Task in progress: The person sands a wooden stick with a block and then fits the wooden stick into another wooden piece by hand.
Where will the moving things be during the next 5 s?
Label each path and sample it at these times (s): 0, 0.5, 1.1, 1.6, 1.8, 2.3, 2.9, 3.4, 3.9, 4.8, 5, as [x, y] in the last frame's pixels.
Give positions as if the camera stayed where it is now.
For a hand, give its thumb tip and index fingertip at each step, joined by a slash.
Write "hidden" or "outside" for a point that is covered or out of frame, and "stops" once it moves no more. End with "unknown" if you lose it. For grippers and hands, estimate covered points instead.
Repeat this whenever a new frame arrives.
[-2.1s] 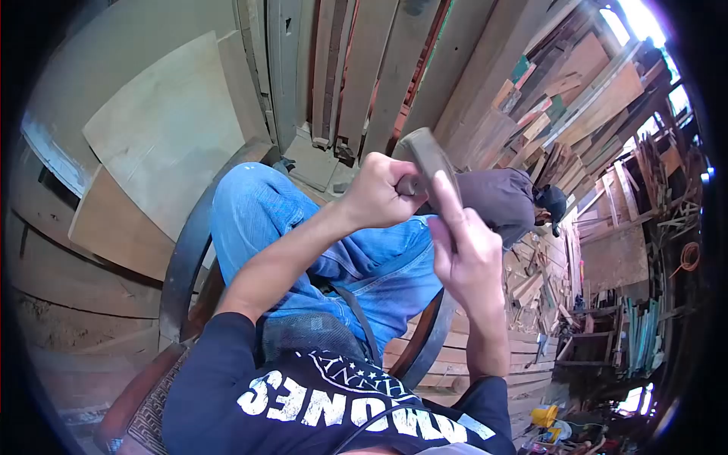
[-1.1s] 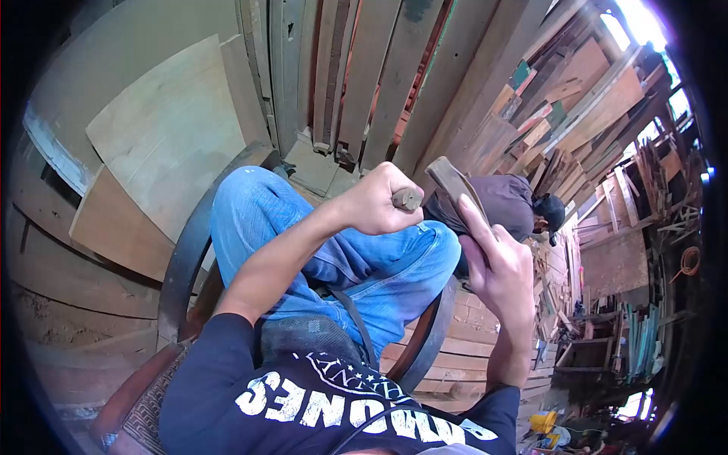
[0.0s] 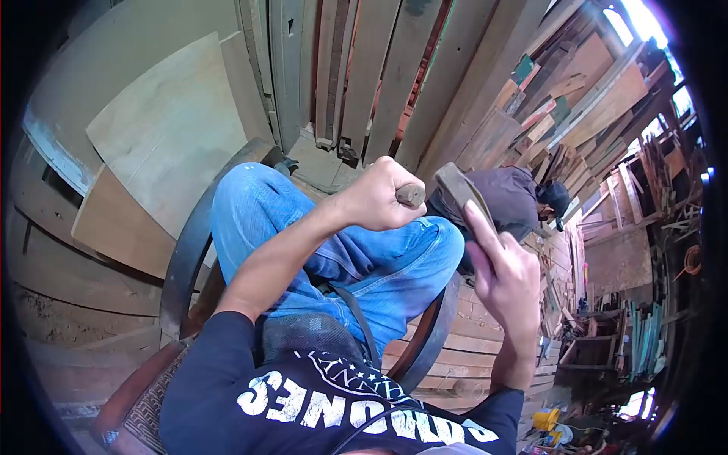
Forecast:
round wooden stick: [407, 195] [407, 194] [402, 189] [398, 177] [402, 174] [405, 178] [403, 185] [403, 188] [400, 187] [399, 190] [396, 195]
sandpaper-wrapped sanding block: [470, 207] [461, 203] [464, 196] [480, 202] [471, 197] [477, 208] [466, 198] [455, 201] [450, 209] [455, 208] [440, 225]
left hand: [415, 211]/[412, 207] [418, 208]/[407, 207] [419, 193]/[398, 196] [427, 174]/[399, 180] [432, 174]/[404, 179] [437, 192]/[428, 182] [434, 185]/[406, 191] [425, 183]/[401, 191] [426, 184]/[400, 196] [428, 183]/[398, 195] [429, 189]/[398, 199]
right hand: [475, 248]/[469, 206] [465, 245]/[463, 199] [464, 239]/[464, 195] [463, 246]/[478, 202] [467, 239]/[472, 197] [458, 253]/[473, 213] [456, 243]/[464, 200] [455, 245]/[457, 202] [449, 255]/[452, 211] [456, 255]/[455, 212] [453, 263]/[447, 223]

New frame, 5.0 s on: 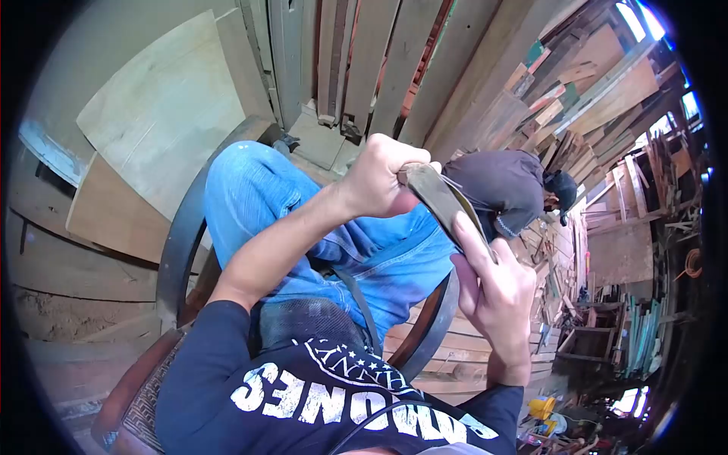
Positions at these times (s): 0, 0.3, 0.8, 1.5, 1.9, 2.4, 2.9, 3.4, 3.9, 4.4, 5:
round wooden stick: [404, 176] [402, 195] [411, 201] [407, 199] [410, 180] [410, 180] [404, 181] [408, 185] [414, 187] [411, 189] [414, 193]
sandpaper-wrapped sanding block: [452, 212] [444, 216] [469, 215] [455, 230] [475, 207] [465, 206] [448, 219] [449, 226] [471, 208] [479, 200] [486, 204]
left hand: [440, 172]/[406, 181] [428, 212]/[411, 209] [424, 228]/[396, 212] [428, 228]/[401, 212] [436, 178]/[409, 185] [434, 184]/[418, 184] [434, 181]/[416, 186] [438, 177]/[408, 186] [431, 185]/[424, 182] [436, 171]/[409, 184] [434, 186]/[422, 186]
right hand: [463, 254]/[461, 210] [457, 256]/[451, 216] [473, 261]/[471, 223] [472, 275]/[465, 236] [476, 254]/[480, 212] [467, 258]/[469, 212] [459, 267]/[461, 220] [447, 274]/[451, 231] [465, 256]/[472, 208] [477, 250]/[485, 203] [482, 252]/[492, 205]

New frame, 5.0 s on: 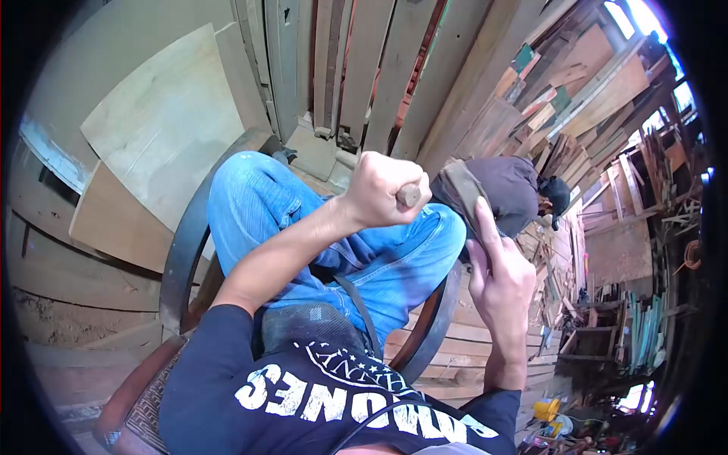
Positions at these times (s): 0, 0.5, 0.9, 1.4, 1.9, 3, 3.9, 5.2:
round wooden stick: [407, 197] [405, 189] [384, 162] [371, 165] [427, 148] [447, 172] [455, 177] [462, 136]
sandpaper-wrapped sanding block: [475, 204] [458, 202] [485, 198] [424, 198] [487, 162] [490, 174] [491, 176] [434, 175]
left hand: [426, 189]/[415, 190] [428, 181]/[399, 192] [416, 168]/[384, 183] [311, 113]/[336, 157] [381, 124]/[416, 138] [428, 172]/[446, 163] [427, 177]/[436, 168] [424, 173]/[430, 153]
right hand: [474, 250]/[481, 204] [456, 245]/[462, 202] [474, 232]/[497, 188] [389, 202]/[412, 178] [463, 170]/[489, 156] [476, 184]/[486, 167] [478, 183]/[502, 163] [428, 188]/[442, 179]

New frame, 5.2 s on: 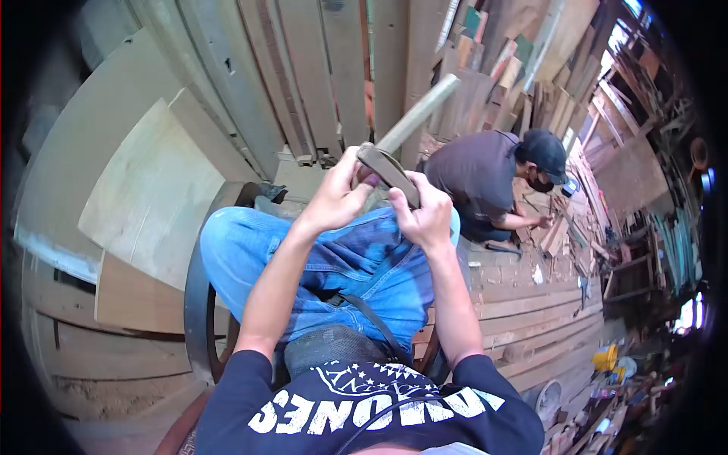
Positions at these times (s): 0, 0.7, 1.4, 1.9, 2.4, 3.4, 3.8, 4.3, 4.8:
round wooden stick: [404, 127] [417, 129] [433, 153] [438, 163] [445, 172] [445, 269] [453, 301] [451, 301] [458, 304]
sandpaper-wrapped sanding block: [391, 175] [423, 179] [435, 178] [437, 175] [440, 178] [484, 264] [480, 296] [477, 297] [481, 292]
left hand: [379, 177]/[378, 157] [376, 165]/[382, 161] [388, 183]/[398, 173] [393, 191]/[402, 180] [397, 198]/[406, 190] [417, 291]/[418, 277] [433, 310]/[433, 301] [432, 312]/[435, 300] [438, 319]/[449, 293]
right hand: [387, 191]/[402, 176] [418, 190]/[428, 182] [432, 192]/[440, 181] [435, 190]/[442, 182] [437, 190]/[444, 189] [480, 275]/[488, 273] [476, 303]/[480, 303] [477, 306]/[481, 301] [476, 311]/[488, 290]

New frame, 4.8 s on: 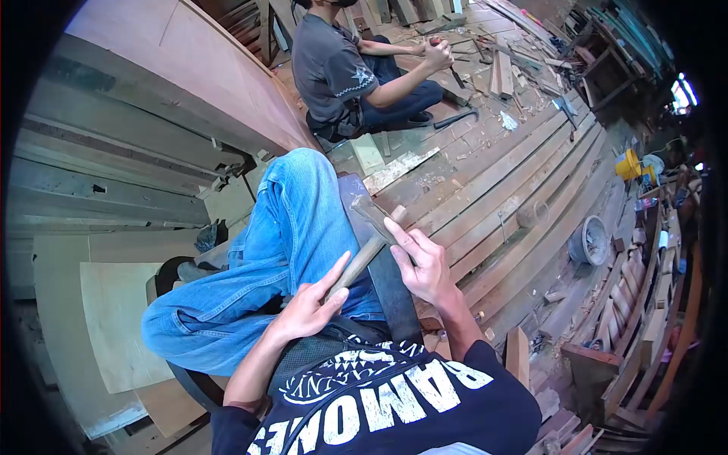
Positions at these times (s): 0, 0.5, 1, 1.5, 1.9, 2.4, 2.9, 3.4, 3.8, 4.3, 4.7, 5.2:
sandpaper-wrapped sanding block: [383, 225] [381, 226] [379, 227] [375, 228] [374, 228] [375, 229] [373, 237] [371, 238] [389, 210] [381, 234] [385, 246] [369, 278]
left hand: [346, 290]/[346, 251] [352, 299]/[352, 257] [356, 299]/[349, 264] [349, 293]/[348, 257] [350, 295]/[352, 256] [351, 294]/[351, 256] [352, 295]/[351, 257] [350, 291]/[349, 255] [350, 292]/[351, 252] [350, 293]/[351, 256] [351, 295]/[350, 259] [354, 293]/[346, 295]
right hand: [395, 248]/[389, 218] [399, 250]/[387, 219] [395, 251]/[383, 220] [392, 253]/[379, 222] [390, 253]/[377, 222] [391, 254]/[378, 223] [389, 264]/[373, 235] [390, 261]/[374, 234] [405, 234]/[390, 204] [402, 261]/[383, 233] [404, 273]/[385, 247] [390, 300]/[369, 277]

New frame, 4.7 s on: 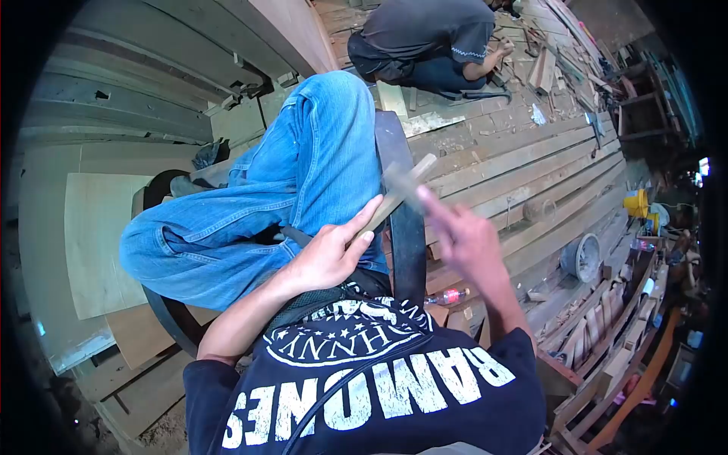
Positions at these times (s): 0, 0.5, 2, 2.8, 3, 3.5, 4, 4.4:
round wooden stick: [388, 205] [390, 200] [392, 215] [396, 214] [396, 213] [395, 214] [393, 216] [388, 222]
sandpaper-wrapped sanding block: [416, 193] [393, 223] [404, 228] [426, 203] [428, 197] [431, 191] [422, 198] [441, 183]
left hand: [367, 238]/[375, 198] [372, 237]/[360, 237] [368, 249]/[368, 225] [372, 250]/[371, 222] [375, 247]/[372, 220] [373, 247]/[372, 220] [371, 248]/[369, 222] [371, 252]/[369, 243]
right hand: [428, 228]/[417, 194] [408, 253]/[394, 223] [425, 257]/[409, 227] [440, 234]/[432, 202] [445, 226]/[440, 191] [442, 224]/[436, 190] [438, 226]/[431, 193] [448, 218]/[445, 179]

